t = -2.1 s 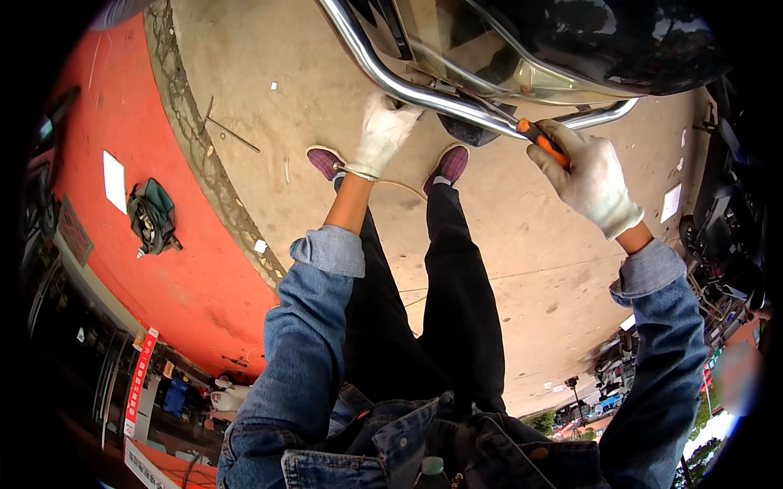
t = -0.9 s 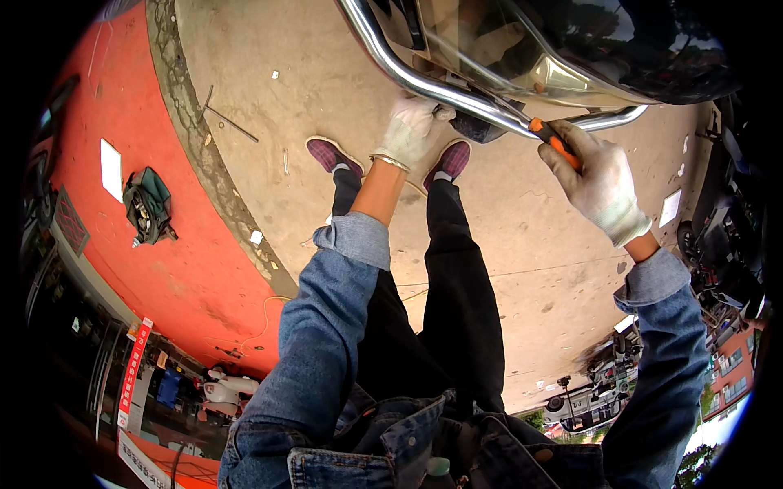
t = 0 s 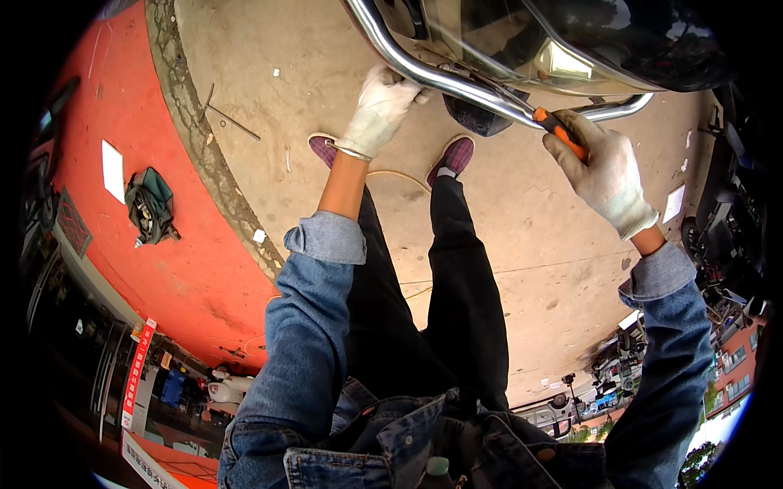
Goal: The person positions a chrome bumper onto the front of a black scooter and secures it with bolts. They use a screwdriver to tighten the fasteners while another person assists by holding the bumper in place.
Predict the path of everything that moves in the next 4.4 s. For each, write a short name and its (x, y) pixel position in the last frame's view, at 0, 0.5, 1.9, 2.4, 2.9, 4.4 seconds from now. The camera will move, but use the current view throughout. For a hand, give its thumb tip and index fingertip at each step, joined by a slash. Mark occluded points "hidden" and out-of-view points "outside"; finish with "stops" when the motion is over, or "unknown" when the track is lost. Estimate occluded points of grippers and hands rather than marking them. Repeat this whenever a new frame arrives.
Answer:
chrome tubular bumper: (471, 93) (473, 93) (450, 85) (449, 86) (452, 89) (467, 99)
left hand: (426, 75)/(421, 75) (427, 83)/(435, 72) (408, 58)/(414, 56) (414, 63)/(425, 57) (408, 71)/(416, 72) (422, 79)/(436, 73)
right hand: (551, 139)/(558, 119) (551, 139)/(559, 118) (562, 114)/(550, 154) (545, 136)/(557, 131) (542, 133)/(550, 123) (567, 136)/(570, 126)

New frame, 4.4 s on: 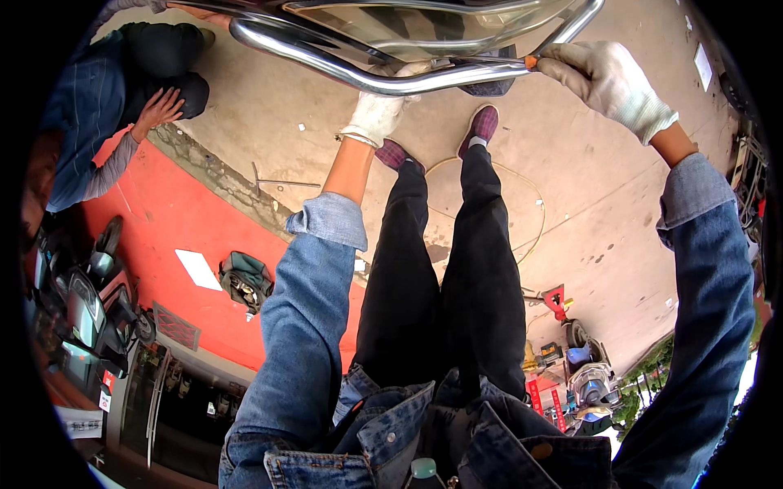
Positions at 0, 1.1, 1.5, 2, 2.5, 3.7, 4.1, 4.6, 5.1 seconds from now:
orange and black screwdriver: (529, 61) (510, 61) (519, 56) (527, 33) (522, 50) (526, 65) (519, 71) (566, 75) (549, 85)
small metal bolt: hidden (335, 111) (571, 148) (520, 95) hidden hidden hidden hidden hidden
left hand: (413, 81)/(421, 69) (374, 88)/(377, 90) (590, 154)/(542, 131) (515, 93)/(517, 87) (386, 75)/(386, 82) (422, 82)/(425, 69) (412, 86)/(418, 63) (407, 72)/(413, 70) (404, 63)/(408, 73)
right hand: (547, 66)/(547, 54) (535, 66)/(545, 64) (572, 66)/(565, 68) (569, 34)/(578, 39) (545, 53)/(550, 45) (545, 68)/(549, 57) (538, 76)/(544, 65) (591, 93)/(596, 72) (575, 101)/(578, 84)

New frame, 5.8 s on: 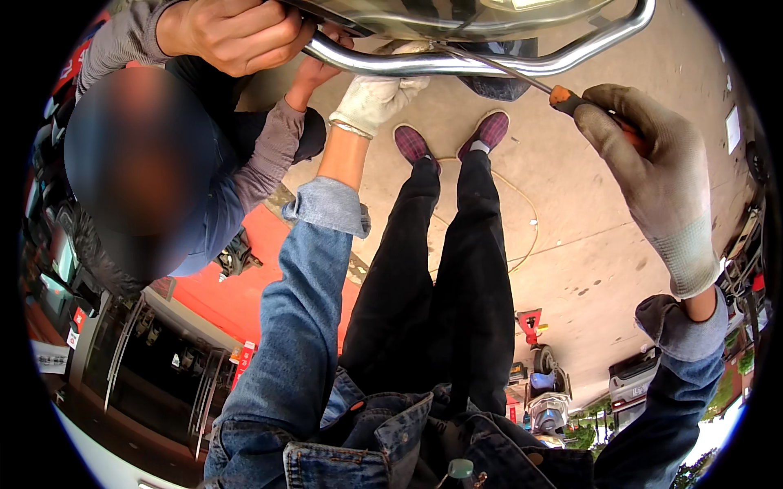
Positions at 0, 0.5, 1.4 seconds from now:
orange and black screwdriver: (558, 95) (580, 140) (544, 124)
left hand: (406, 55)/(425, 50) (416, 49)/(424, 50) (399, 55)/(407, 45)
right hand: (586, 118)/(592, 101) (614, 166)/(611, 162) (600, 97)/(573, 88)

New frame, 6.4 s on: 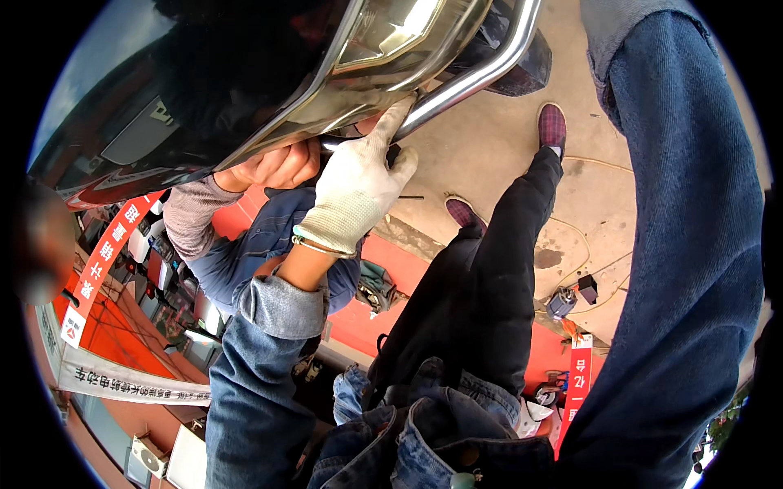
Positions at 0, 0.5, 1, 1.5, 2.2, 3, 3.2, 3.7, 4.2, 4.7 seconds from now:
left hand: (406, 147)/(403, 98) (392, 145)/(401, 104) (394, 143)/(389, 109) (396, 144)/(396, 107) (404, 137)/(398, 103) (408, 140)/(412, 101) (402, 146)/(405, 104) (399, 145)/(398, 106) stops

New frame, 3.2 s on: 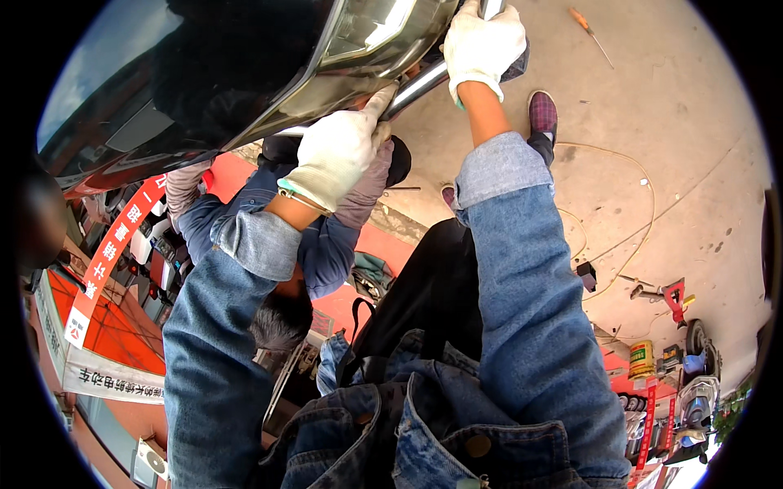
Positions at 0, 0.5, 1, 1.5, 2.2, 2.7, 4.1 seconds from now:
right hand: outside/(486, 8) outside/(482, 11) (464, 1)/(465, 15) (448, 9)/(447, 16) (459, 8)/(454, 19) (462, 9)/(463, 20) (478, 10)/(485, 21)

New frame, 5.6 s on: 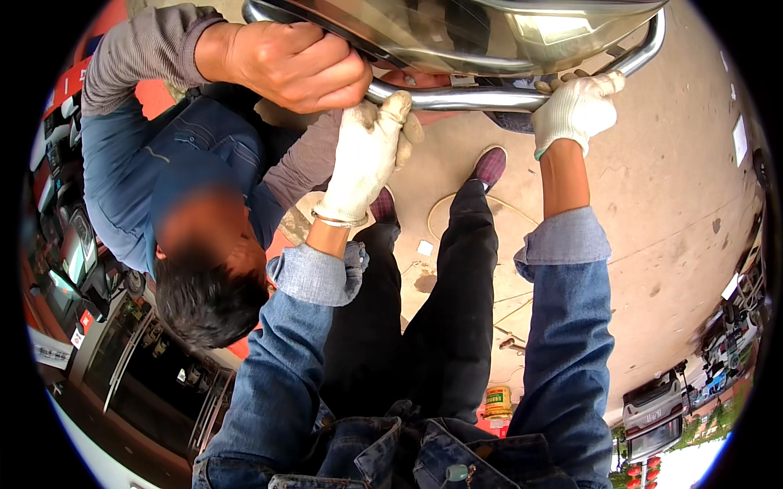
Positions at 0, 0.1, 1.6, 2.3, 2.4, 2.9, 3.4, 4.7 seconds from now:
orange and black screwdriver: hidden hidden (603, 146) (533, 189) (506, 175) (411, 189) (409, 139) (404, 119)
chrome tubular bumper: (471, 99) (474, 90) (533, 61) (489, 105) (484, 104) (476, 107) (475, 110) (483, 112)
left hand: (405, 81)/(415, 125) (409, 76)/(415, 123) (350, 71)/(380, 82) (405, 82)/(418, 105) (408, 81)/(420, 102) (413, 80)/(430, 107) (413, 83)/(430, 117) (420, 90)/(438, 127)
right hand: (611, 80)/(577, 64) (621, 71)/(583, 56) (616, 123)/(614, 125) (600, 152)/(610, 125) (582, 154)/(594, 125) (507, 119)/(532, 117) (536, 53)/(553, 74) (519, 34)/(551, 63)

